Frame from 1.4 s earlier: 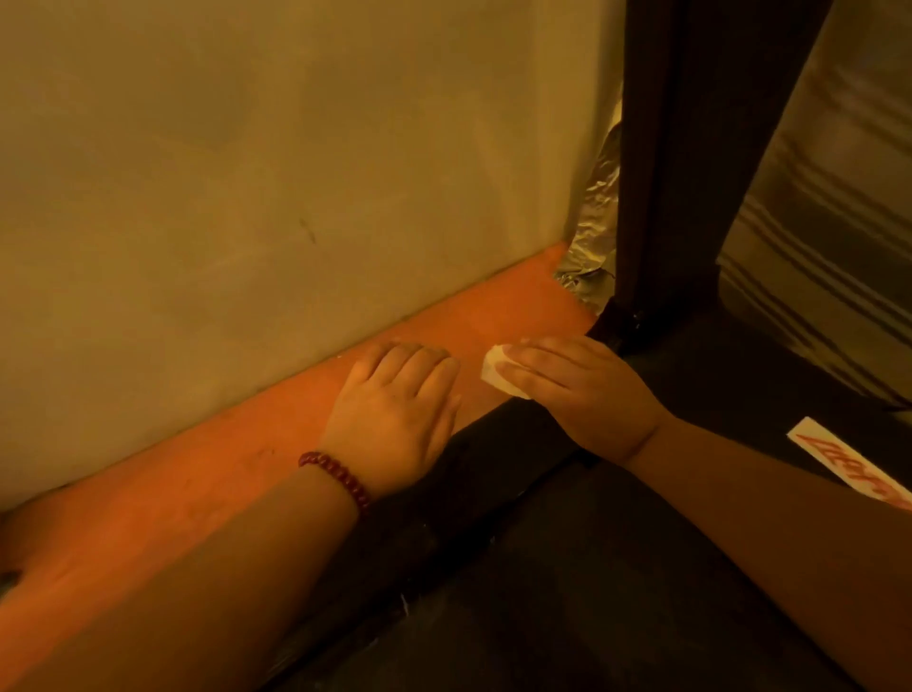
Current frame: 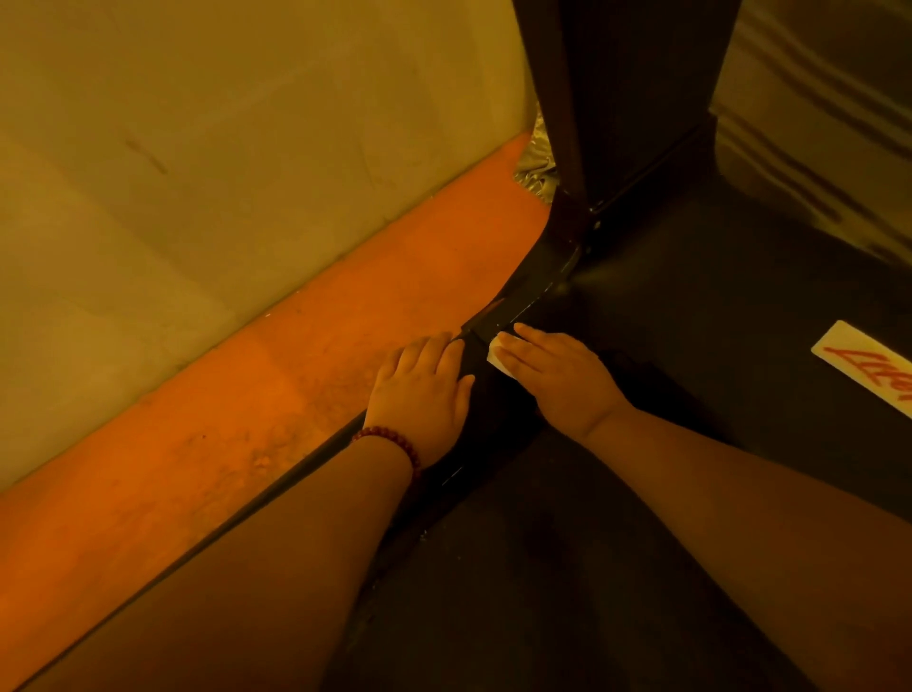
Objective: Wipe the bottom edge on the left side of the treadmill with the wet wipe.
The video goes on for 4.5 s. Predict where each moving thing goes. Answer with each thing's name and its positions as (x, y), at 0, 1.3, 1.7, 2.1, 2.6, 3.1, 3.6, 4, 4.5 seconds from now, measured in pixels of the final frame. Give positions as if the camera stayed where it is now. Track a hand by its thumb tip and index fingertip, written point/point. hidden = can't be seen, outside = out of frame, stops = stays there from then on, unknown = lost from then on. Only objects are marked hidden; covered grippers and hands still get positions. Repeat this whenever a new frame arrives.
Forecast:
folded white wet wipe: (499, 354) (399, 351) (479, 345) (517, 331) (498, 315) (522, 279) (509, 313) (503, 305) (506, 282)
left hand: (471, 370)/(460, 329) (352, 338)/(367, 311) (430, 321)/(434, 306) (486, 335)/(478, 330) (493, 356)/(477, 321) (484, 358)/(475, 322) (480, 353)/(474, 315) stops
right hand: (529, 380)/(489, 331) (455, 359)/(417, 341) (528, 356)/(483, 335) (575, 356)/(531, 328) (498, 365)/(497, 335) (510, 327)/(510, 276) (499, 367)/(494, 312) (491, 363)/(482, 310) (490, 328)/(487, 278)

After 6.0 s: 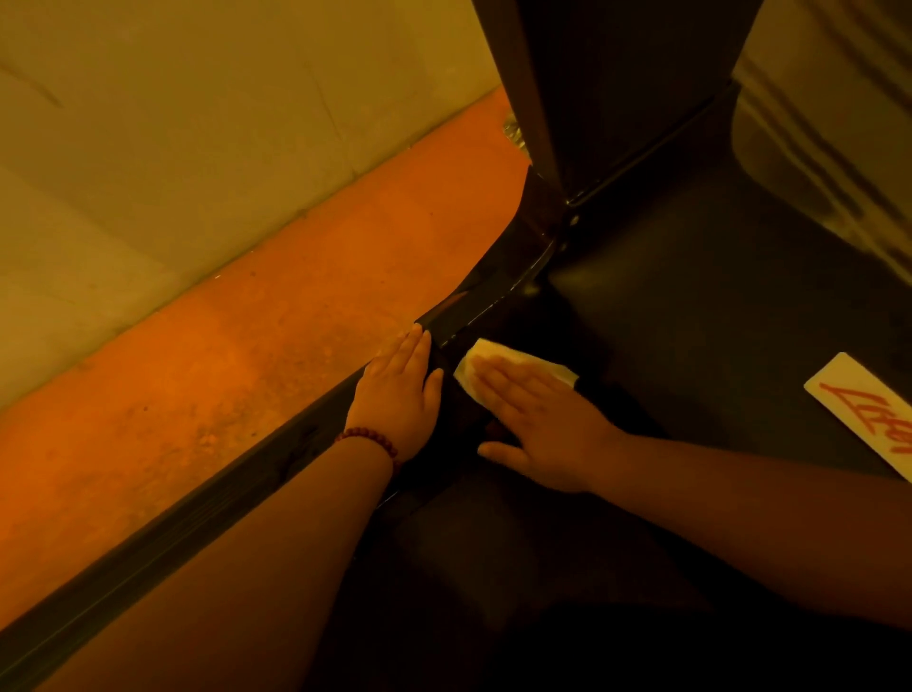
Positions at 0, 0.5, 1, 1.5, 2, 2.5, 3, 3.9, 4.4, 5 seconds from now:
folded white wet wipe: (489, 362) (491, 332) (462, 297) (380, 364) (379, 366) (389, 361) (376, 389) (408, 403) (380, 430) (352, 406)
left hand: (440, 363)/(424, 320) (432, 399)/(392, 334) (416, 415)/(368, 347) (381, 440)/(338, 366) (364, 459)/(312, 383) (362, 461)/(315, 383) (373, 479)/(326, 390) (373, 503)/(323, 401) (358, 511)/(306, 416) (349, 517)/(288, 421)
right hand: (485, 435)/(473, 361) (488, 394)/(480, 327) (434, 354)/(438, 287) (357, 426)/(358, 362) (366, 427)/(367, 360) (354, 415)/(375, 353) (362, 450)/(371, 379) (371, 471)/(397, 392) (358, 505)/(372, 423) (345, 474)/(340, 402)

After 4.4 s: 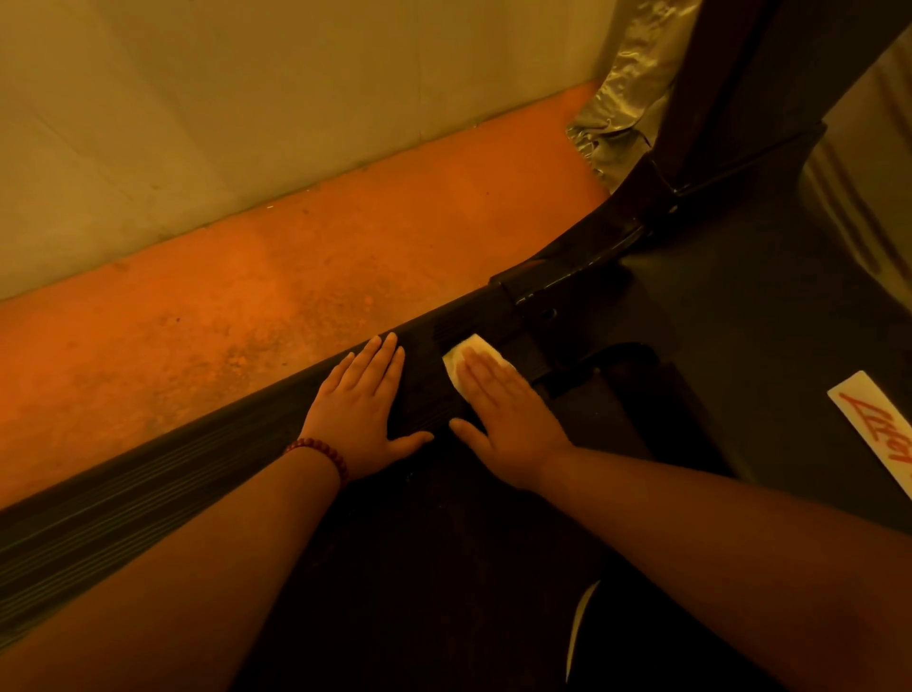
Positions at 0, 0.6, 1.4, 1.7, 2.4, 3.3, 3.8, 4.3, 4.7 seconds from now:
folded white wet wipe: (470, 358) (445, 334) (425, 320) (430, 355) (434, 377) (436, 371) (455, 358) (465, 345) (450, 334)
left hand: (435, 427)/(401, 334) (427, 430)/(384, 336) (426, 427)/(381, 326) (427, 427)/(379, 325) (410, 439)/(347, 340) (404, 444)/(342, 345) (396, 446)/(329, 348) stops
right hand: (447, 417)/(457, 353) (430, 391)/(430, 329) (410, 364)/(415, 311) (430, 408)/(421, 349) (437, 436)/(423, 374) (411, 411)/(430, 368) (419, 400)/(443, 349) (427, 385)/(456, 333) (409, 367)/(438, 320)

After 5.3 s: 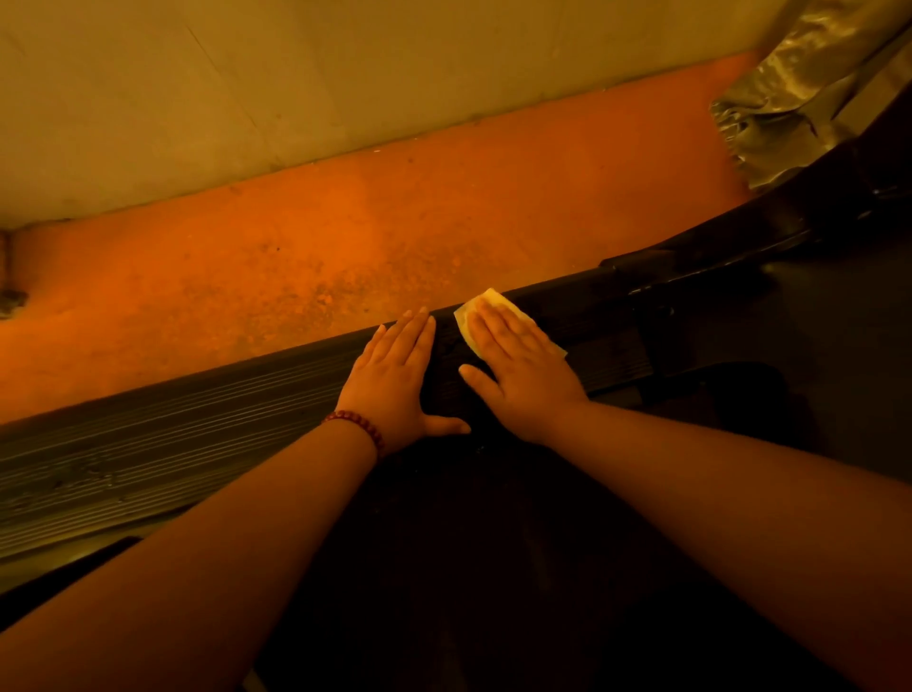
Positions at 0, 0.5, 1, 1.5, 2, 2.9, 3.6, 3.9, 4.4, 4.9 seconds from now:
folded white wet wipe: (489, 317) (503, 311) (501, 313) (436, 332) (436, 340) (498, 346) (459, 375) (429, 399) (438, 386) (486, 359)
left hand: (472, 418)/(431, 303) (452, 428)/(407, 315) (419, 432)/(376, 318) (414, 434)/(375, 322) (411, 436)/(372, 324) (405, 442)/(368, 329) (397, 444)/(363, 332) (396, 444)/(360, 334) (381, 448)/(345, 337) (384, 445)/(348, 335)
right hand: (464, 366)/(473, 305) (472, 354)/(488, 296) (464, 343)/(490, 295) (411, 369)/(427, 316) (419, 385)/(432, 333) (470, 374)/(490, 327) (439, 415)/(454, 365) (406, 448)/(422, 384) (424, 434)/(432, 377) (460, 396)/(479, 340)

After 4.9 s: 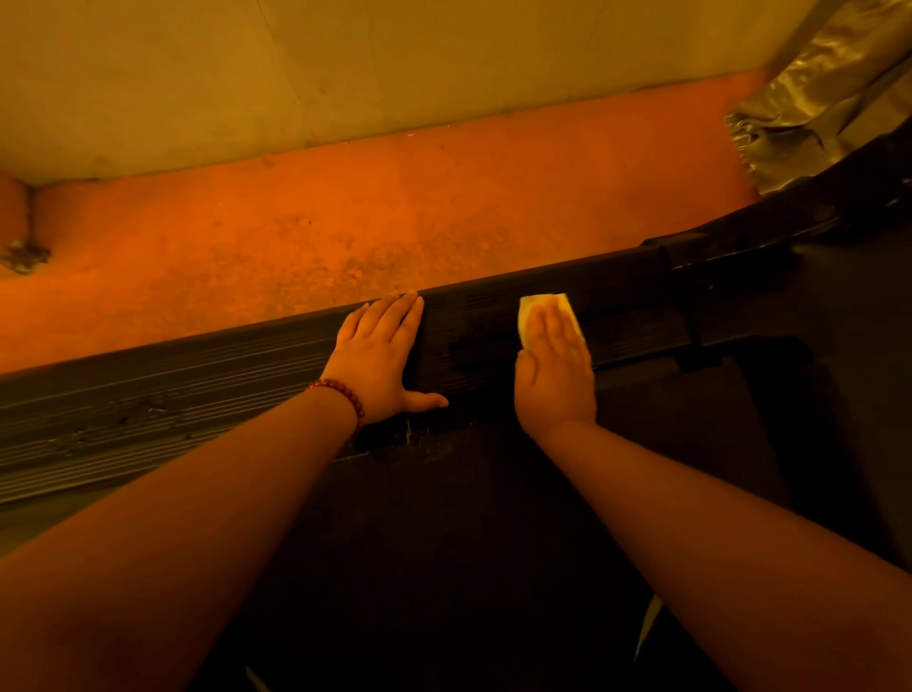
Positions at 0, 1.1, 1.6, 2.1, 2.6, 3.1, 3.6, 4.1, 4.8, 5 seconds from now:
folded white wet wipe: (546, 318) (457, 349) (478, 326) (516, 290) (496, 287) (451, 296) (412, 320) (412, 310) (407, 326) (402, 327)
left hand: (449, 393)/(419, 288) (424, 397)/(390, 291) (425, 397)/(391, 292) (426, 398)/(391, 291) (426, 396)/(393, 290) (424, 397)/(389, 289) (389, 414)/(353, 301) (385, 408)/(344, 299) stops
right hand: (523, 350)/(537, 302) (450, 395)/(449, 346) (466, 368)/(468, 318) (491, 319)/(507, 275) (466, 314)/(485, 266) (427, 336)/(438, 285) (401, 363)/(399, 308) (398, 354)/(398, 302) (420, 379)/(393, 322) (413, 378)/(385, 325)

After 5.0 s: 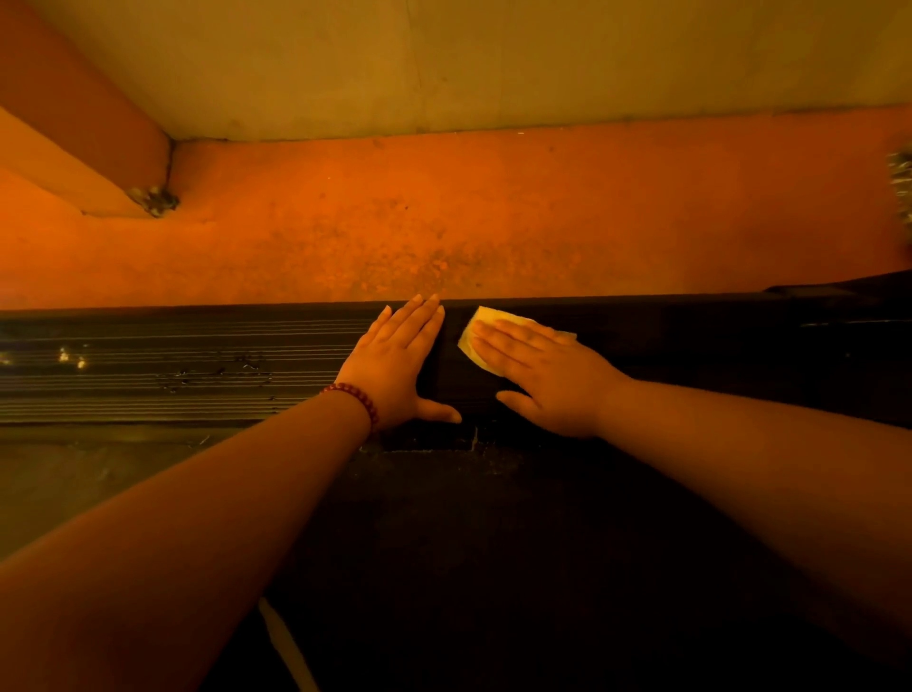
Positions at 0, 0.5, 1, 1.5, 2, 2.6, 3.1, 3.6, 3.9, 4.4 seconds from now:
folded white wet wipe: (492, 335) (497, 363) (513, 394) (509, 406) (483, 397) (434, 367) (448, 347) (458, 333) (436, 318) (476, 312)
left hand: (462, 411)/(441, 296) (457, 413)/(431, 303) (452, 414)/(427, 309) (443, 417)/(423, 316) (423, 416)/(400, 321) (418, 415)/(388, 311) (422, 415)/(391, 307) (422, 413)/(391, 306) (411, 412)/(390, 305) (371, 410)/(365, 296)
right hand: (493, 389)/(474, 330) (503, 421)/(476, 361) (524, 448)/(491, 392) (524, 464)/(487, 402) (490, 455)/(463, 392) (434, 419)/(415, 355) (439, 402)/(431, 337) (452, 389)/(440, 323) (427, 367)/(420, 304) (433, 336)/(467, 295)

